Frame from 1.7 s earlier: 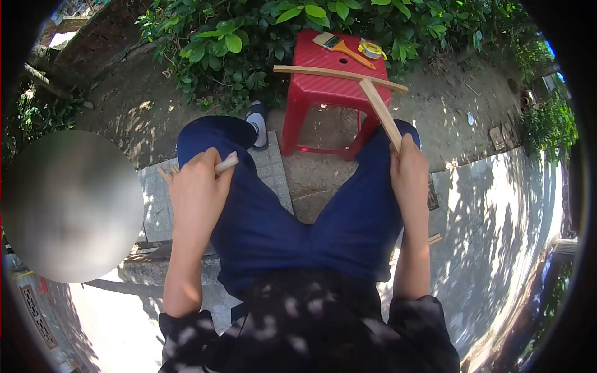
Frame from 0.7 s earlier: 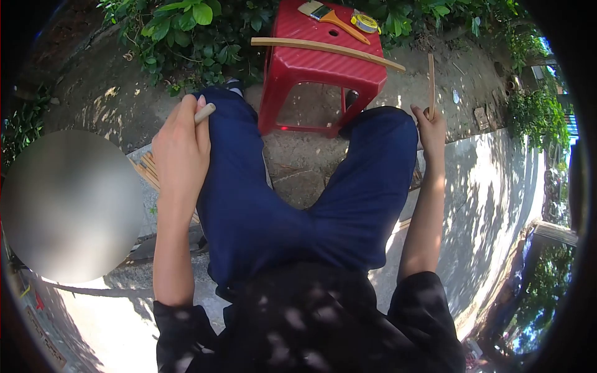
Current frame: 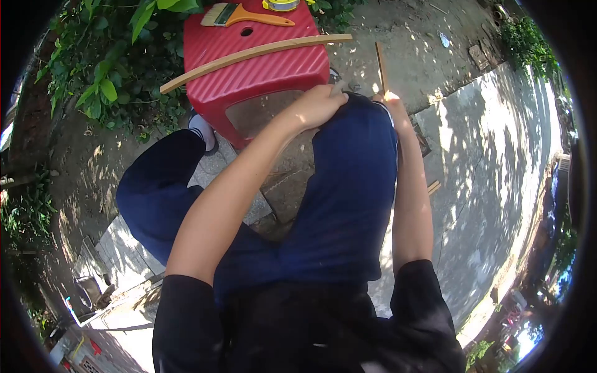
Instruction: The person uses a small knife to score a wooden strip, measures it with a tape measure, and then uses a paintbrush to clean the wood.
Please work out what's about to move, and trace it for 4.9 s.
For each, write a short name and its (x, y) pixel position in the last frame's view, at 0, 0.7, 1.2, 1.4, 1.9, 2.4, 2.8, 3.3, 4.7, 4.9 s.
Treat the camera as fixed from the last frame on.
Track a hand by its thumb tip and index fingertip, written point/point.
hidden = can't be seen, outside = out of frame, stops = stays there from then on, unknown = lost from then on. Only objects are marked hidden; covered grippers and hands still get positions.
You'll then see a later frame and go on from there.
short wooden strip: (382, 71) (368, 93) (378, 82) (414, 77) (128, 147) (124, 118) (183, 128) (194, 116) (300, 15) (298, 3)
small carving knife: (337, 88) (319, 117) (308, 120) (304, 131) (102, 174) (120, 159) hidden hidden (241, 42) (241, 42)
left hand: (351, 93)/(345, 101) (327, 115)/(333, 121) (312, 117)/(315, 122) (307, 133)/(304, 138) (113, 168)/(116, 183) (129, 154)/(137, 160) (166, 172)/(174, 176) (168, 157)/(176, 160) (268, 30)/(258, 31) (267, 31)/(257, 29)
right hand: (373, 97)/(371, 100) (372, 107)/(366, 110) (382, 104)/(374, 105) (409, 85)/(397, 83) (133, 173)/(155, 172) (131, 141)/(140, 146) (181, 142)/(194, 155) (191, 134)/(199, 141) (299, 51)/(297, 44) (294, 46)/(293, 37)

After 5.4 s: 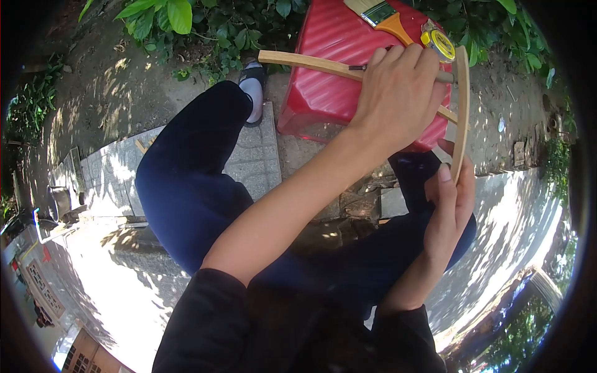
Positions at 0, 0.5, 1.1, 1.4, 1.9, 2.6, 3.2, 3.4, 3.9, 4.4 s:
short wooden strip: (463, 116) (464, 111) (452, 116) (498, 121) (505, 160) (485, 145) (487, 129) (470, 118) (488, 126) (507, 136)
small carving knife: (403, 72) (401, 71) (399, 71) (397, 73) (394, 74) (391, 76) (389, 72) stops
left hand: (437, 84)/(428, 77) (438, 83)/(426, 75) (434, 85)/(423, 77) (432, 86)/(423, 78) (428, 91)/(419, 80) (425, 95)/(417, 83) (426, 85)/(418, 77) stops
right hand: (446, 164)/(446, 146) (450, 162)/(442, 138) (463, 163)/(447, 135) (479, 160)/(472, 132) (484, 177)/(477, 148) (465, 169)/(448, 143) (470, 163)/(453, 138) (457, 159)/(440, 139) (466, 163)/(448, 139) (478, 165)/(465, 142)

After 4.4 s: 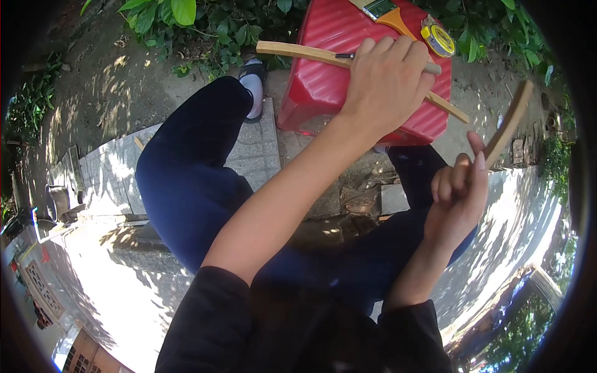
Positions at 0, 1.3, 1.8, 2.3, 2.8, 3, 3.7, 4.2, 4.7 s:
short wooden strip: (508, 126) (500, 152) (456, 111) (437, 106) (458, 110) (433, 110) (424, 114) (427, 111) (422, 111)
small carving knife: (389, 62) (385, 61) (382, 61) (378, 59) (377, 58) (379, 59) (380, 60) (378, 58) (374, 56)
left hand: (428, 74)/(418, 66) (424, 76)/(413, 67) (424, 76)/(412, 68) (421, 73)/(411, 67) (420, 75)/(409, 68) (420, 73)/(409, 66) (421, 73)/(411, 66) (420, 75)/(409, 67) (416, 72)/(405, 64)
right hand: (481, 154)/(467, 133) (469, 163)/(452, 141) (436, 148)/(411, 131) (428, 145)/(404, 136) (441, 141)/(432, 165) (412, 150)/(409, 167) (436, 148)/(424, 167) (408, 147)/(403, 173) (397, 150)/(394, 174)

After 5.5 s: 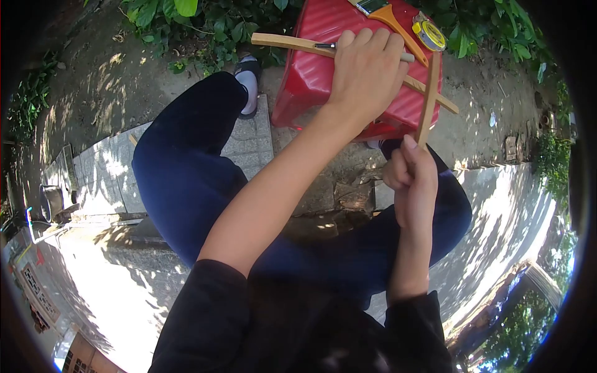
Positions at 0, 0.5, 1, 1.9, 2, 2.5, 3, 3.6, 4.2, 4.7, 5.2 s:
short wooden strip: (430, 101) (421, 96) (429, 94) (483, 107) (474, 100) (447, 129) (405, 47) (406, 54) stops
long wooden strip: (330, 52) (330, 52) (330, 52) (330, 52) (330, 52) (330, 52) (330, 52) (367, 52) (416, 46) (398, 78) (379, 83)
small carving knife: (366, 50) (363, 49) (362, 50) (392, 81) (385, 66) (390, 43) stops
orange-handled paintbrush: (384, 15) (384, 15) (384, 15) (384, 15) (384, 15) (384, 15) (384, 15) (384, 15) (395, 14) (419, 16) (365, 45)
left hand: (407, 61)/(397, 56) (404, 61)/(395, 57) (403, 60)/(395, 54) (429, 120)/(424, 95) (428, 106)/(422, 78) (373, 21)/(364, 7) (309, 5)/(293, 7) (286, 43)/(260, 44) outside/(311, 13) (306, 64)/(294, 65) (313, 87)/(299, 85)
right hand: (411, 135)/(409, 162) (403, 131)/(402, 151) (411, 130)/(410, 152) (440, 134)/(433, 133) (437, 134)/(430, 134) (443, 172)/(446, 162) (433, 72)/(435, 59) (428, 60)/(432, 56) (441, 53)/(444, 57) (492, 38)/(499, 24) (396, 42)/(401, 20)

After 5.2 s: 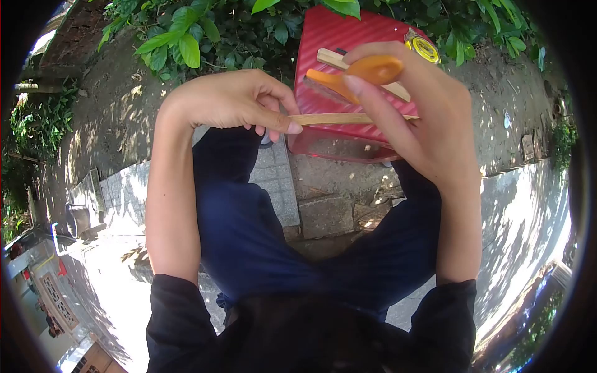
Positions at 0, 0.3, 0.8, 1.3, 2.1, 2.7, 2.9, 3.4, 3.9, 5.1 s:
long wooden strip: (359, 118) (359, 123) (359, 129) (331, 152) (313, 95) (334, 111) (305, 98) (330, 136) (296, 103) (311, 107)
orange-handled paintbrush: (347, 82) (343, 79) (355, 85) (392, 88) (434, 118) (422, 103) (388, 168) (365, 123) (398, 163) (412, 112)
left hand: (301, 130)/(293, 127) (300, 140)/(293, 132) (300, 150)/(299, 139) (302, 114)/(291, 118) (331, 77)/(315, 90) (305, 10)/(282, 39) outside/(278, 23) outside/(259, 15) outside/(253, 19) outside/(304, 10)
right hand: (358, 85)/(359, 62) (353, 78)/(353, 59) (381, 74)/(377, 60) (416, 82)/(411, 73) (499, 112)/(494, 100) (463, 122)/(457, 113) (396, 174)/(405, 165) (398, 146)/(392, 131) (416, 166)/(413, 161) (465, 129)/(450, 122)

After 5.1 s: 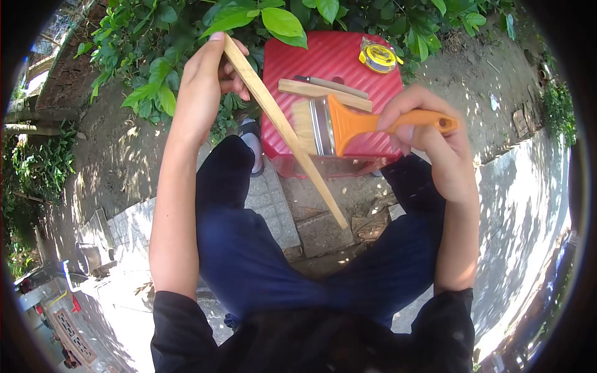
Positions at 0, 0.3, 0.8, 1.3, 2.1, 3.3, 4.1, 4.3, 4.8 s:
long wooden strip: (287, 132) (271, 125) (319, 148) (296, 134) (294, 154) (256, 151) (268, 151) (234, 125) (240, 134)
orange-handled paintbrush: (359, 123) (366, 179) (397, 46) (371, 137) (361, 33) (326, 160) (317, 112) (315, 159) (366, 155)
left hand: (217, 34)/(246, 53) (180, 27)/(219, 42) (278, 40)/(305, 76) (240, 23)/(292, 56) (258, 25)/(298, 29) (174, 26)/(231, 27) (196, 25)/(256, 14) (152, 39)/(197, 17) (136, 39)/(177, 22)
right hand: (405, 128)/(388, 126) (382, 159)/(372, 169) (485, 79)/(438, 51) (423, 112)/(391, 122) (441, 78)/(398, 39) (377, 173)/(347, 155) (372, 146)/(344, 113) (374, 182)/(337, 162) (404, 168)/(383, 146)

